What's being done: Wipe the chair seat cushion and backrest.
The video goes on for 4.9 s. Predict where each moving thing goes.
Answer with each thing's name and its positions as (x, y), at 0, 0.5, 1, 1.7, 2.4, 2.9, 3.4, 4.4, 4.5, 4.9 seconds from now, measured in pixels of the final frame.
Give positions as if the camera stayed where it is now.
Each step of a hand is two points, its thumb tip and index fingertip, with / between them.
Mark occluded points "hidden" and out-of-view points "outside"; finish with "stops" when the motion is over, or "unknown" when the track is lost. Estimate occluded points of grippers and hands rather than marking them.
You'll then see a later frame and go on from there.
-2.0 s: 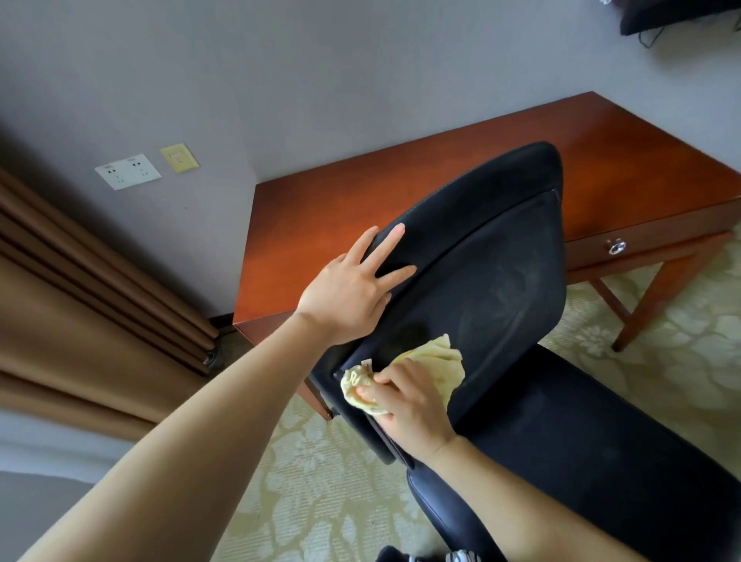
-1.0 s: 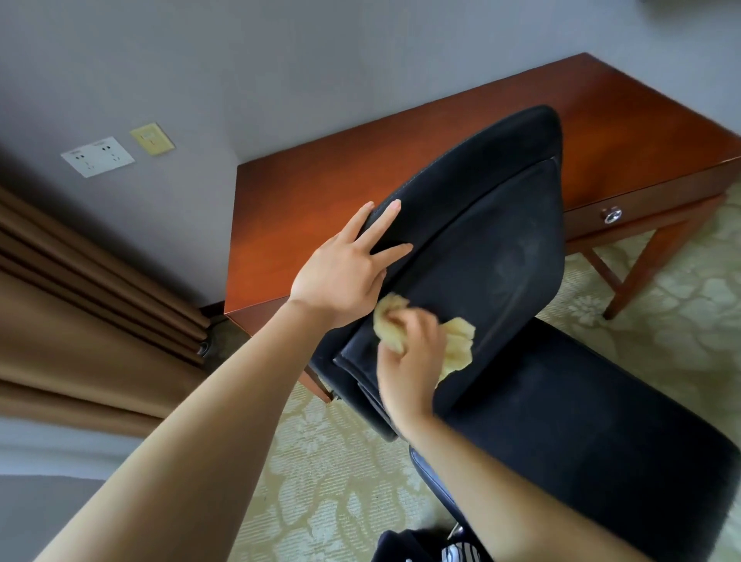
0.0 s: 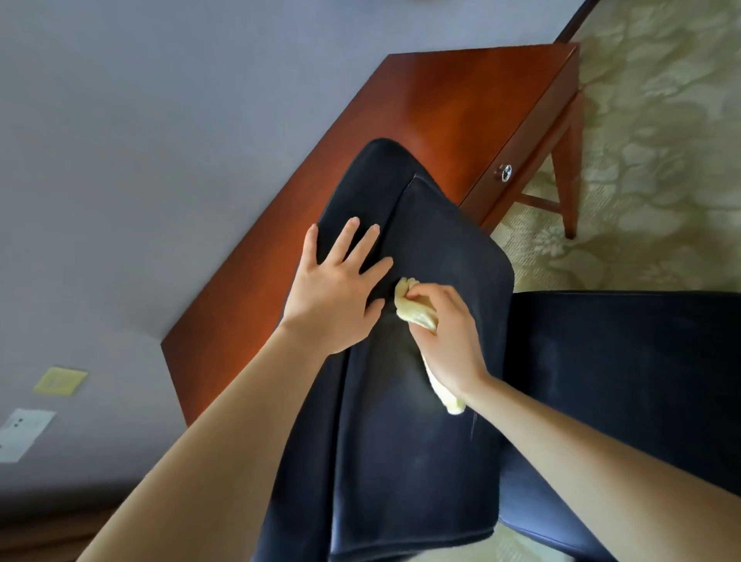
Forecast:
yellow cleaning cloth: (424, 330) (462, 247) (401, 345) (448, 213) (403, 332) (485, 287) (481, 367) (489, 361) (492, 390) (466, 299)
left hand: (384, 293)/(392, 250) (388, 244)/(405, 217) (382, 240)/(403, 218) (385, 238)/(402, 215) stops
right hand: (411, 313)/(407, 291) (447, 235)/(453, 226) (381, 349)/(369, 339) (440, 204)/(436, 208) (387, 333)/(382, 322) (484, 274)/(482, 276) (485, 346)/(484, 342) (489, 361)/(492, 354) (496, 370)/(493, 369) (469, 258)/(472, 256)

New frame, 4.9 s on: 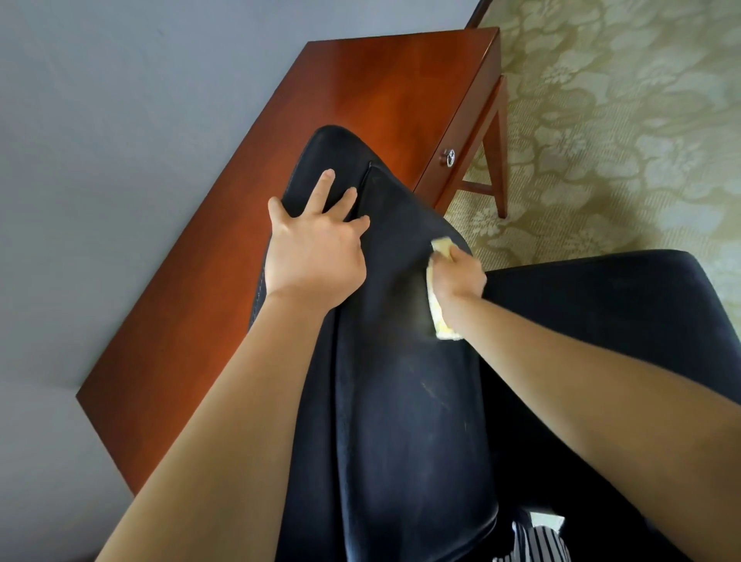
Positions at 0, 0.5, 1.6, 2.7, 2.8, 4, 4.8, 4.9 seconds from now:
yellow cleaning cloth: (439, 292) (453, 313) (443, 339) (443, 386) (466, 396) (493, 472) (418, 451) (451, 448)
left hand: (354, 233)/(364, 209) (353, 233)/(365, 209) (372, 351)/(364, 299) outside/(344, 526) outside/(351, 530) outside/(351, 549) outside/(345, 533) outside/(342, 533)
right hand: (437, 249)/(438, 246) (449, 302)/(446, 287) (444, 361)/(441, 338) (448, 413)/(436, 382) (469, 413)/(463, 387) (484, 459)/(476, 442) (439, 487)/(419, 433) (457, 487)/(440, 428)

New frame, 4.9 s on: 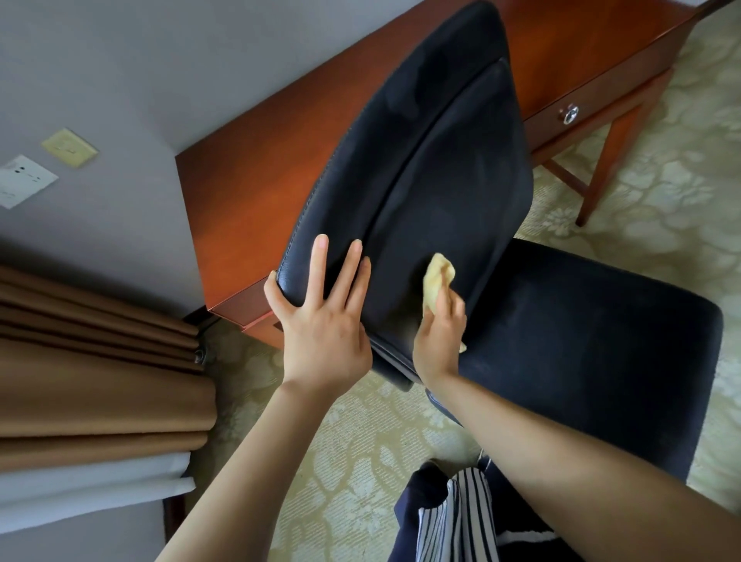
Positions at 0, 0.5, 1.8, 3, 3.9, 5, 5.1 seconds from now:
yellow cleaning cloth: (439, 287) (427, 343) (439, 227) (454, 330) outside outside (740, 62)
left hand: (351, 319)/(354, 259) (346, 320)/(355, 257) (377, 288)/(372, 238) (390, 252)/(387, 189) (588, 233)/(559, 174) (715, 192)/(663, 180) (739, 184)/(684, 176)
right hand: (427, 315)/(440, 270) (418, 343)/(441, 321) (434, 227)/(438, 224) (454, 303)/(457, 308) outside/(732, 171) outside/(736, 81) outside/(726, 54)

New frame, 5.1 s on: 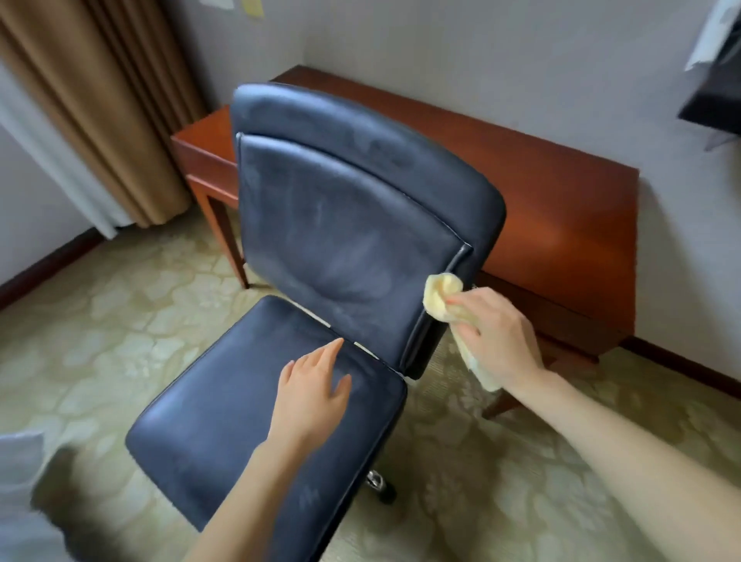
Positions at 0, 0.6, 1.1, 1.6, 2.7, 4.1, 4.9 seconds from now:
yellow cleaning cloth: (454, 315) (414, 295) (368, 242) (386, 265) (390, 288) (430, 191) (447, 170)
left hand: (343, 367)/(337, 328) (347, 363)/(324, 334) (378, 356)/(341, 330) (412, 332)/(339, 328) (410, 333)/(344, 340) (418, 246)/(385, 201) (396, 234)/(400, 189)
right hand: (464, 320)/(448, 298) (411, 305)/(394, 303) (372, 233)/(363, 240) (373, 270)/(369, 281) (382, 288)/(384, 311) (456, 167)/(455, 189) (454, 179)/(445, 199)

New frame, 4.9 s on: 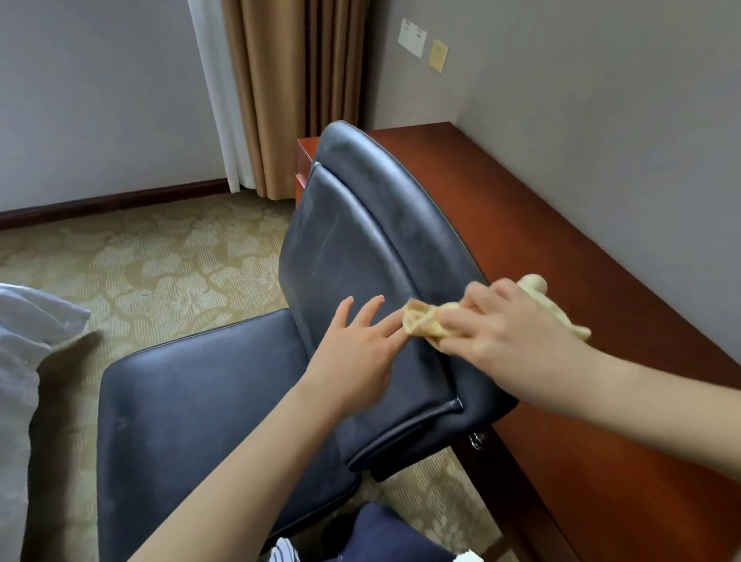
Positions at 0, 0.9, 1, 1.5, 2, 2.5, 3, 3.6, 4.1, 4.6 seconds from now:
yellow cleaning cloth: (475, 317) (391, 180) (401, 195) (505, 359) (408, 416) (377, 428) (347, 484) (294, 445) (271, 471) (331, 412)
left hand: (387, 349)/(420, 302) (389, 356)/(419, 303) (391, 356)/(419, 302) (334, 410)/(351, 341) (326, 438)/(319, 385) (312, 440)/(308, 397) (314, 437)/(307, 397) (283, 403)/(304, 415) (295, 427)/(297, 432) (301, 411)/(306, 410)
right hand: (472, 335)/(457, 347) (440, 184)/(393, 183) (448, 198)/(402, 198) (461, 380)/(424, 355) (374, 406)/(361, 394) (346, 423)/(340, 414) (326, 474)/(323, 463) (319, 434)/(310, 429) (276, 480)/(276, 452) (335, 428)/(330, 409)

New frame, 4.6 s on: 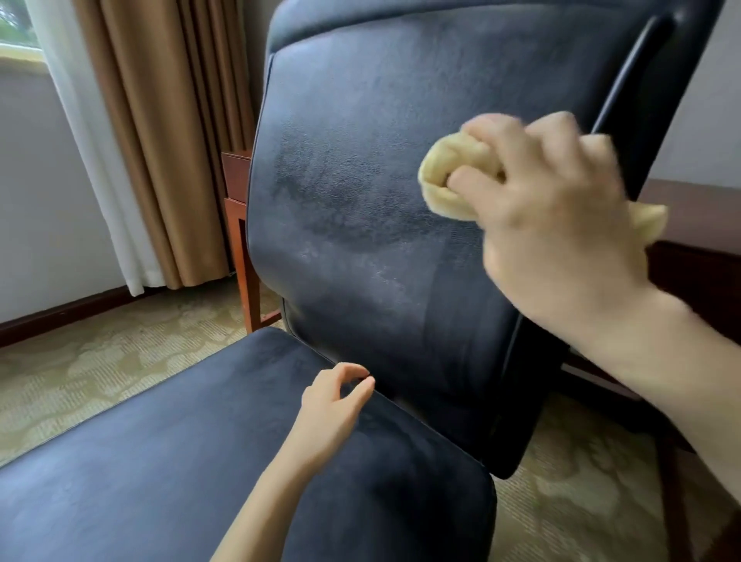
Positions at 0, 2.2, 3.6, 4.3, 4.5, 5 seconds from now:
yellow cleaning cloth: (480, 180) (481, 258) (376, 234) (418, 288) (357, 260) (389, 278)
left hand: (370, 374)/(375, 374) (361, 458)/(353, 423) (342, 459)/(348, 437) (339, 464)/(339, 456) (338, 455)/(338, 456) (333, 455)/(331, 460)
right hand: (501, 201)/(471, 188) (452, 260)/(429, 277) (346, 251)/(326, 262) (412, 319)/(396, 340) (361, 270)/(336, 295) (380, 309)/(369, 331)

